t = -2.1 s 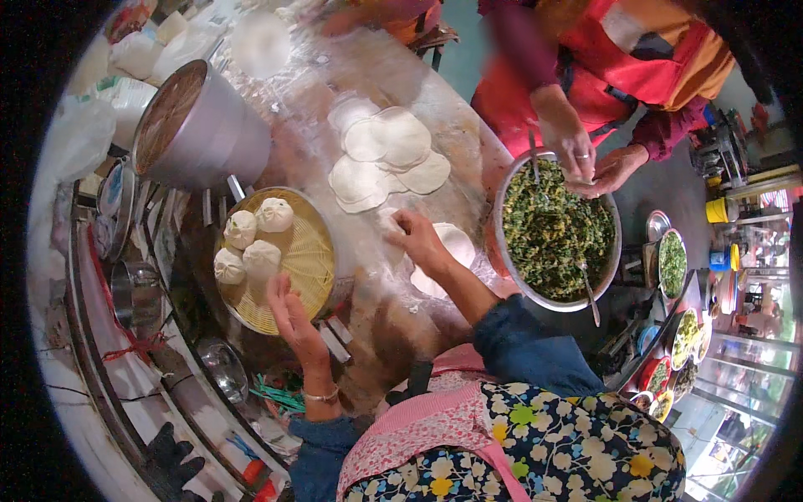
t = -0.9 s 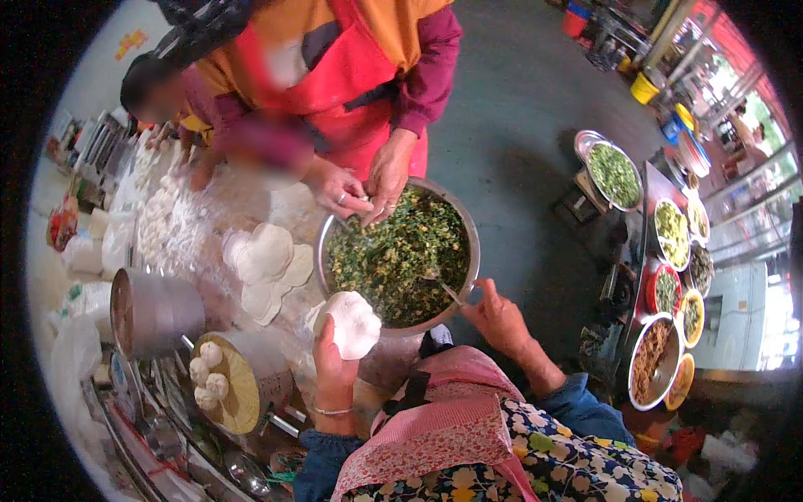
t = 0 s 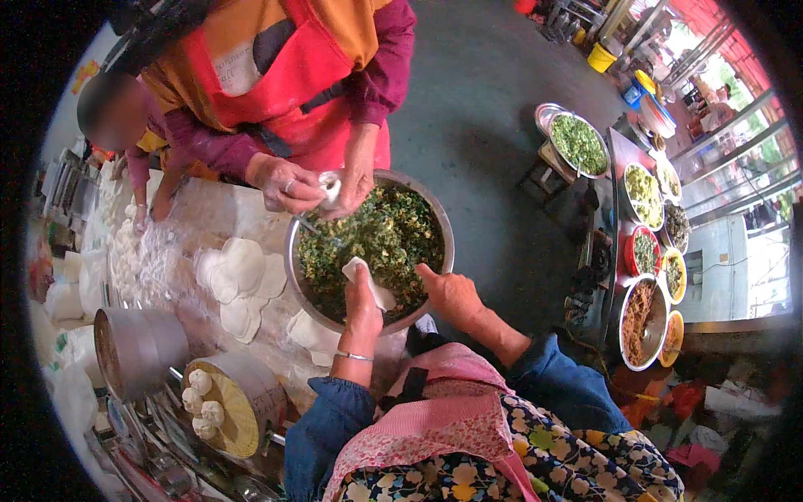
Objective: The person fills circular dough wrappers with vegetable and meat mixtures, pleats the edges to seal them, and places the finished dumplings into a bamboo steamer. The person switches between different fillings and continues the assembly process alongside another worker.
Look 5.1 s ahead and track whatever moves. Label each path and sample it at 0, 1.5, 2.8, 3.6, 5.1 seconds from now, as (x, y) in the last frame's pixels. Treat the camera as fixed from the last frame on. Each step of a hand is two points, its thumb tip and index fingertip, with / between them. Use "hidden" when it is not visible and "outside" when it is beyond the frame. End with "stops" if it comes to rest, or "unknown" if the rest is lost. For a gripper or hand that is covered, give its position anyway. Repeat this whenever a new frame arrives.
round dough wrapper (dumpling): (369, 284) (360, 299) (368, 298) (367, 304) (361, 296)
metal spoon: (412, 281) (366, 291) (449, 280) stops
left hand: (357, 263)/(366, 264) (333, 286)/(352, 270) (329, 282)/(364, 267) (362, 293)/(361, 274) (359, 285)/(366, 275)
right hand: (431, 290)/(424, 273) (410, 323)/(394, 305) (390, 280)/(381, 267) (376, 282)/(373, 280) (376, 288)/(375, 278)

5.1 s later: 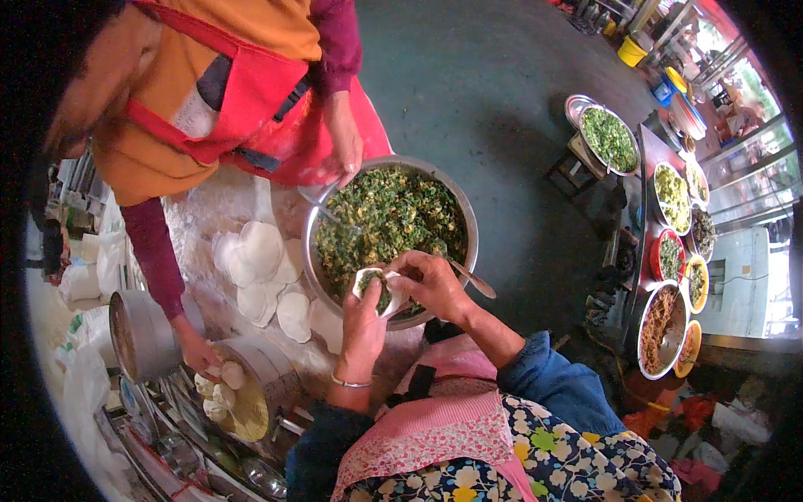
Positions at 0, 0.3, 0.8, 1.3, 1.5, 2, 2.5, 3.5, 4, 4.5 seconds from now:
round dough wrapper (dumpling): (376, 290) (379, 291) (389, 296) (394, 297) (398, 296) (396, 293) (387, 290) (372, 321) (278, 403) (236, 430)
left hand: (375, 279)/(383, 268) (382, 283)/(384, 268) (388, 286)/(396, 270) (382, 286)/(391, 273) (382, 284)/(389, 265) (381, 287)/(388, 266) (340, 281)/(379, 258) (323, 285)/(377, 286) (249, 407)/(273, 375) (230, 465)/(228, 445)
right hand: (392, 282)/(392, 272) (393, 284)/(392, 273) (396, 287)/(397, 276) (397, 291)/(392, 281) (401, 284)/(403, 273) (400, 291)/(390, 274) (397, 290)/(400, 274) (375, 314)/(362, 304) (281, 406)/(277, 400) (236, 427)/(229, 423)

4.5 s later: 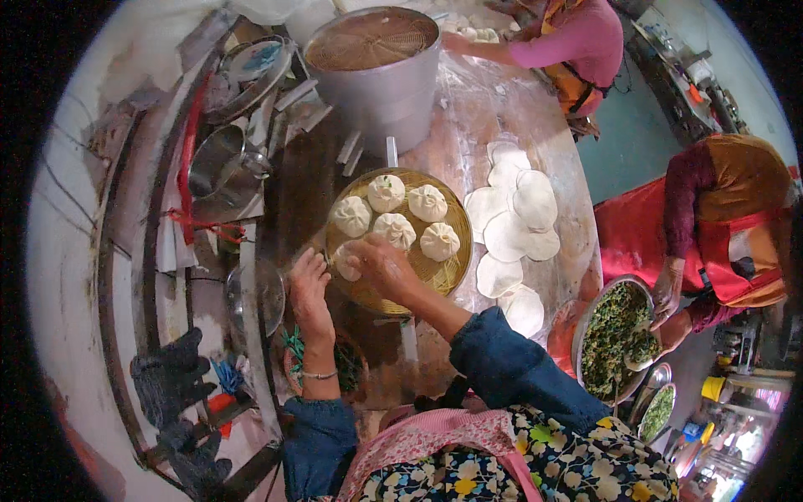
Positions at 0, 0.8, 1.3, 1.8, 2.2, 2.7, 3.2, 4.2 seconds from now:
round dough wrapper (dumpling): (522, 309) (522, 309) (522, 309) (528, 328) (565, 370) (571, 353) (590, 353) (580, 342)
metal spoon: (616, 392) (616, 392) (616, 392) (616, 392) (616, 392) (610, 380) (588, 391) (590, 360)
left hand: (292, 275)/(308, 251) (358, 264)/(342, 238) (356, 259)/(329, 230) (455, 304)/(494, 307) (559, 346)/(576, 348) (587, 349)/(579, 337) (601, 361)/(592, 361) (590, 323)/(595, 331)
right hand: (354, 259)/(351, 247) (522, 321)/(533, 314) (518, 315)/(534, 309) (543, 327)/(533, 322) (585, 369)/(595, 362) (601, 403)/(610, 393) (583, 408)/(589, 401) (572, 393)/(590, 375)

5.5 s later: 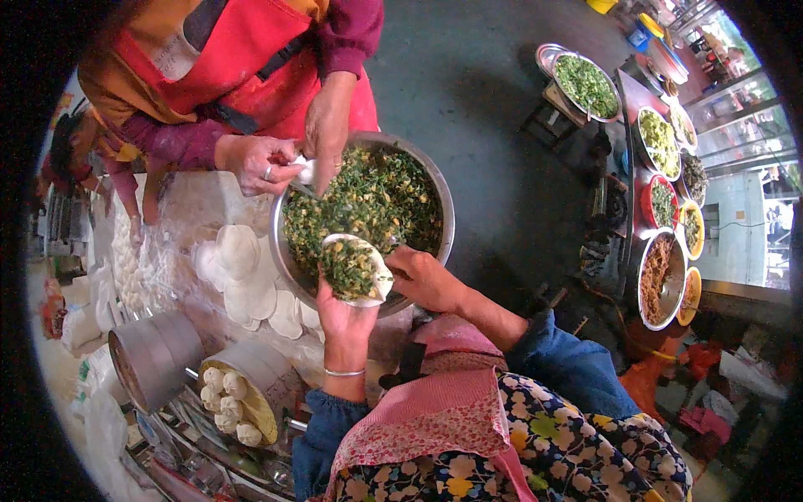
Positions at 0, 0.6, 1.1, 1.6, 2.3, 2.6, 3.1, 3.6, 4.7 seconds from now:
round dough wrapper (dumpling): (355, 270) (358, 269) (350, 273) (353, 273) (364, 285) (351, 273) (357, 278) (355, 274) (372, 277)
left hand: (320, 265)/(341, 242) (318, 262)/(353, 242) (340, 267)/(351, 248) (358, 265)/(359, 248) (359, 269)/(368, 249) (316, 268)/(344, 246) (349, 271)/(354, 253) (322, 265)/(340, 246) (348, 268)/(362, 243)
right hand: (388, 279)/(380, 268) (377, 246)/(374, 242) (367, 245)/(359, 242) (366, 254)/(358, 248) (367, 266)/(360, 255) (366, 262)/(370, 258) (369, 274)/(360, 256) stops

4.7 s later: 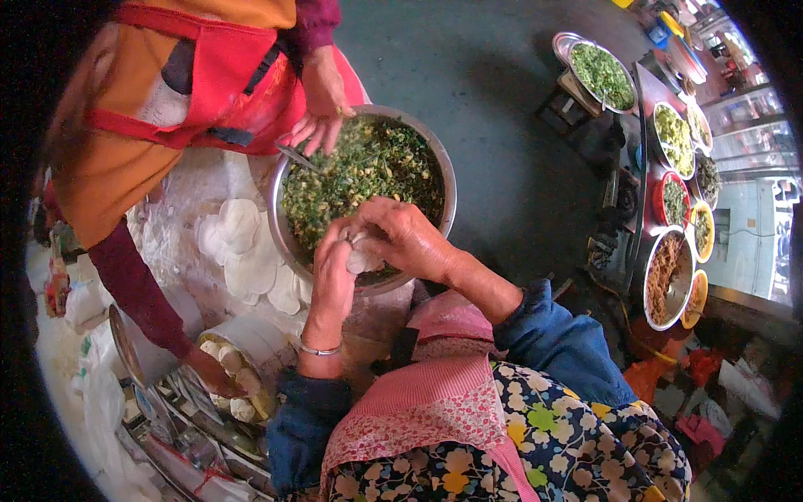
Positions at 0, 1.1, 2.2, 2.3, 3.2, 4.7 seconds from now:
round dough wrapper (dumpling): (364, 251) (326, 303) (244, 411) (247, 404) (255, 413) hidden
steel bowl of green vegetable filling: (363, 197) (363, 197) (363, 197) (363, 197) (361, 205) (607, 106)
left hand: (344, 242)/(361, 218) (293, 264)/(348, 249) (269, 402)/(249, 396) (272, 396)/(252, 393) (271, 272)/(288, 262) (556, 40)/(550, 55)
right hand: (365, 244)/(359, 228) (345, 287)/(331, 279) (262, 386)/(248, 383) (265, 383)/(252, 380) (433, 204)/(436, 188) (634, 151)/(634, 147)

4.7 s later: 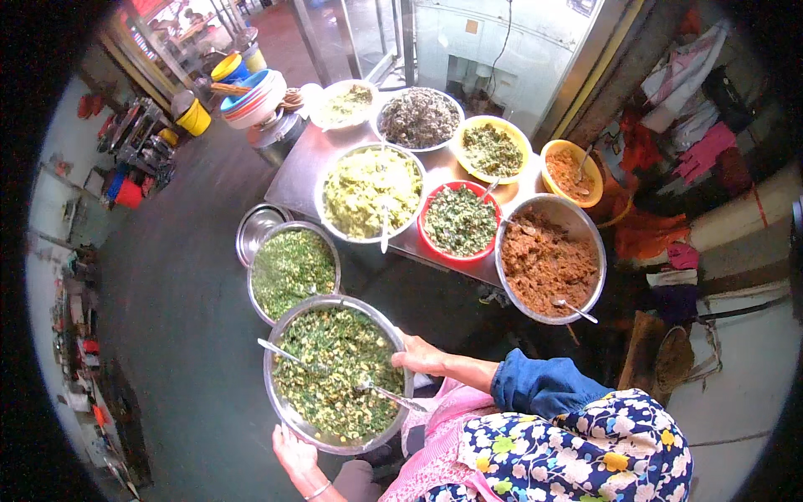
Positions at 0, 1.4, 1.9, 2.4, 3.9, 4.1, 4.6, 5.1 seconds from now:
steel bowl of green vegetable filling: (338, 373) (293, 187) (294, 177) stops
left hand: (272, 427)/(286, 415) (224, 299)/(232, 302) (222, 276)/(232, 279) (311, 161)/(313, 161) (366, 144)/(362, 147) (372, 140)/(373, 151) (366, 133)/(375, 142) (367, 130)/(375, 146)
right hand: (392, 359)/(385, 335) (312, 203)/(322, 203) (305, 198)/(315, 207) (462, 157)/(467, 152) (470, 128)/(471, 120) (459, 128)/(465, 130) (462, 133)/(469, 138) (465, 132)/(472, 141)

